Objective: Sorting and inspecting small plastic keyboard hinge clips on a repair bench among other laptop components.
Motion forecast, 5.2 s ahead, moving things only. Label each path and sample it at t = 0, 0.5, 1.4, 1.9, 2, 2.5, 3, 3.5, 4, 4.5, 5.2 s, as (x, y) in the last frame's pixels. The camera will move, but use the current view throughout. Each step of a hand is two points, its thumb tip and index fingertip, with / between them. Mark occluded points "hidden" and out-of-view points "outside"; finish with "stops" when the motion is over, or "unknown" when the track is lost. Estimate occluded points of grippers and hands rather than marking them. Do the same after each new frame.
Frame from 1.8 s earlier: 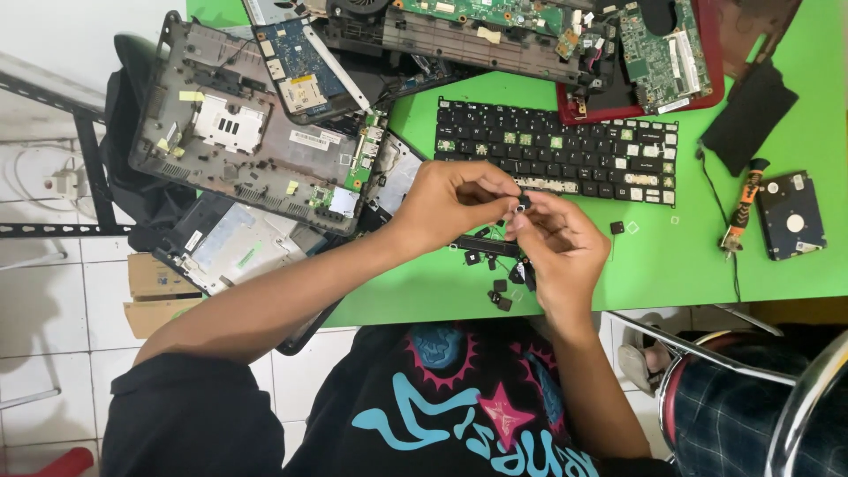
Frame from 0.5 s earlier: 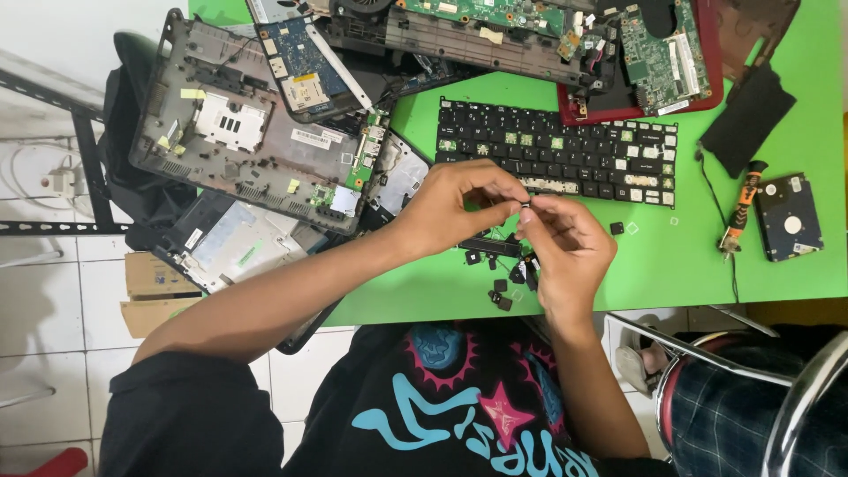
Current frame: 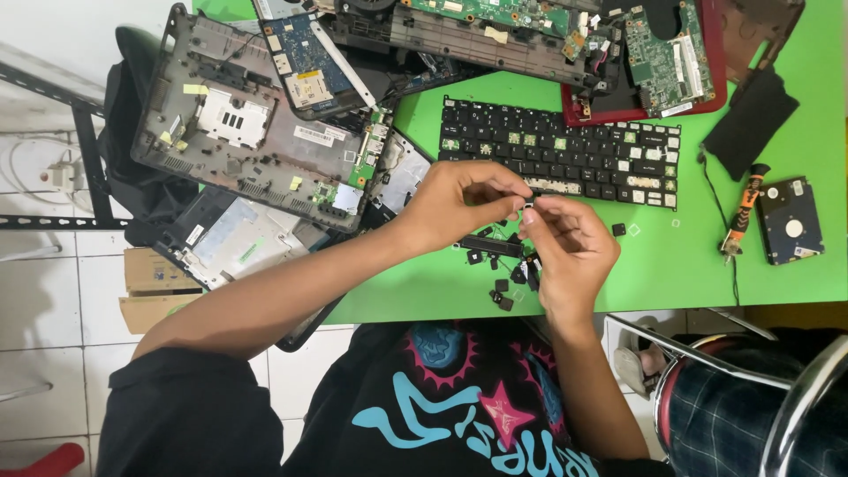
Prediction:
left hand: (519, 204)/(530, 193) (518, 202)/(529, 190) (525, 214)/(537, 186) (517, 203)/(521, 177) (518, 205)/(521, 179) (509, 197)/(515, 172) (518, 206)/(529, 187) (521, 205)/(530, 187) (520, 206)/(533, 188) (515, 208)/(524, 187) (513, 212)/(524, 188)

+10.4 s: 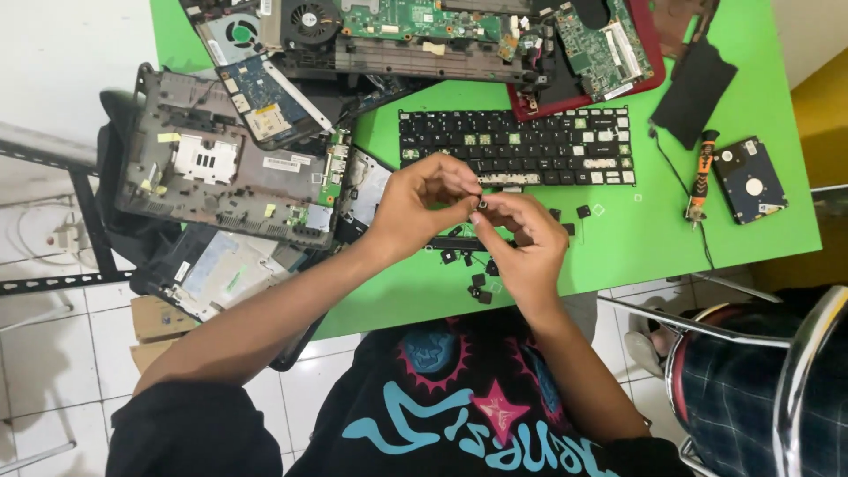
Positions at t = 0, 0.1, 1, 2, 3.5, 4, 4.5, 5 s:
small black keycap with hinge clip: (481, 204) (483, 204) (481, 203) (542, 181) (604, 168) (572, 143) stops
left hand: (476, 202)/(475, 177) (476, 204)/(477, 179) (473, 205)/(480, 180) (482, 259)/(486, 235) (471, 232)/(475, 222) (473, 228)/(472, 220) stops
right hand: (478, 213)/(485, 195) (479, 212)/(485, 196) (487, 213)/(483, 201) (550, 192)/(544, 184) (618, 180)/(606, 167) (584, 149)/(574, 142) (576, 151)/(574, 147) (575, 156)/(576, 141)

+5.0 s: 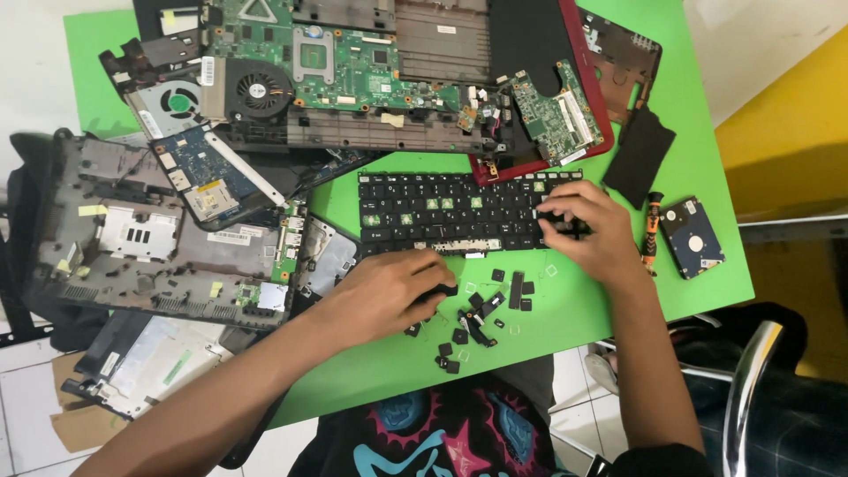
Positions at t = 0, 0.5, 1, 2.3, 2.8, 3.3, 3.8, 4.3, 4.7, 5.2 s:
left hand: (440, 298)/(443, 288) (441, 299)/(444, 287) (441, 298)/(443, 288) (481, 296)/(484, 283) (521, 219)/(529, 213) (521, 226)/(535, 218) (521, 226)/(532, 218) (528, 229)/(535, 226) (532, 227)/(539, 226) (540, 234)/(537, 235)
right hand: (539, 221)/(540, 208) (539, 216)/(539, 212) (541, 221)/(540, 219) (545, 223)/(542, 211) (544, 221)/(543, 217) (544, 221)/(544, 217) (540, 219)/(546, 219) (546, 227)/(549, 226) (541, 226)/(547, 229) (542, 235)/(549, 234)

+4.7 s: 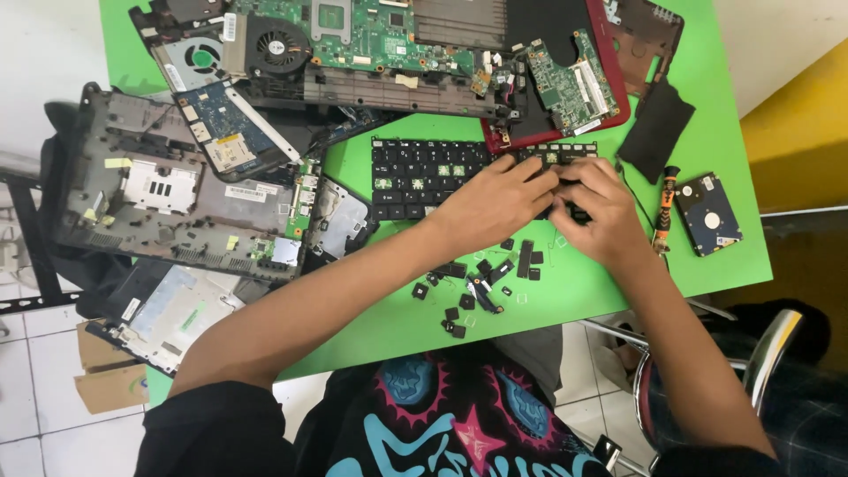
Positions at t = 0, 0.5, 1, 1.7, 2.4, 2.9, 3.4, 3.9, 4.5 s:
right hand: (549, 194)/(555, 197) (550, 203)/(557, 202) (553, 197)/(557, 197) (551, 199)/(553, 201) (553, 187)/(562, 202) (558, 191)/(561, 203) (567, 185)/(558, 194) (563, 188)/(557, 200) (550, 192)/(553, 194)

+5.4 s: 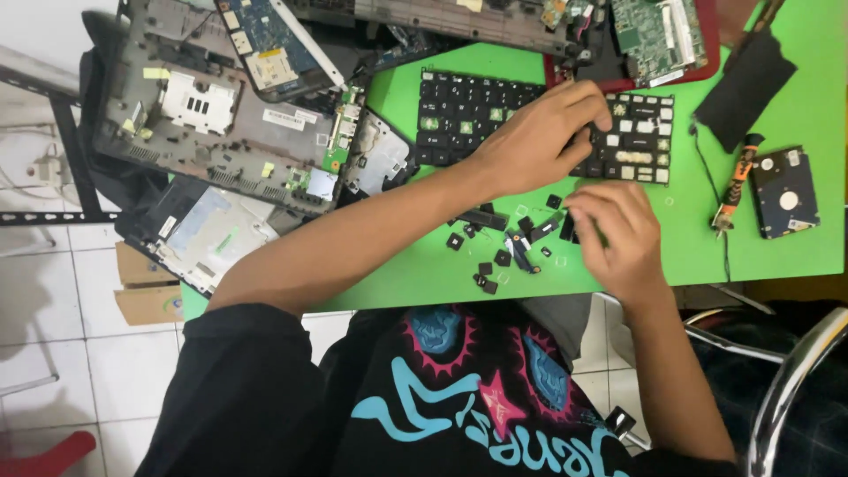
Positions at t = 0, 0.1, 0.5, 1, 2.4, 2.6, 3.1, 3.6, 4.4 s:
small white plastic hinge clip: hidden hidden hidden (496, 240) (626, 162) (627, 163) (629, 167) stops
left hand: (588, 128)/(604, 132) (587, 130)/(602, 133) (585, 128)/(600, 135) (585, 132)/(601, 134) (594, 168)/(611, 167) (593, 168)/(606, 169) (592, 170)/(613, 168) (605, 187)/(611, 179) (609, 187)/(616, 181)
right hand: (575, 207)/(567, 204) (557, 218)/(554, 216) (506, 262)/(511, 242) (502, 263)/(493, 249) (631, 168)/(630, 162) (629, 168)/(628, 161) (626, 177)/(630, 170) (625, 190)/(626, 184) (623, 190)/(621, 185)

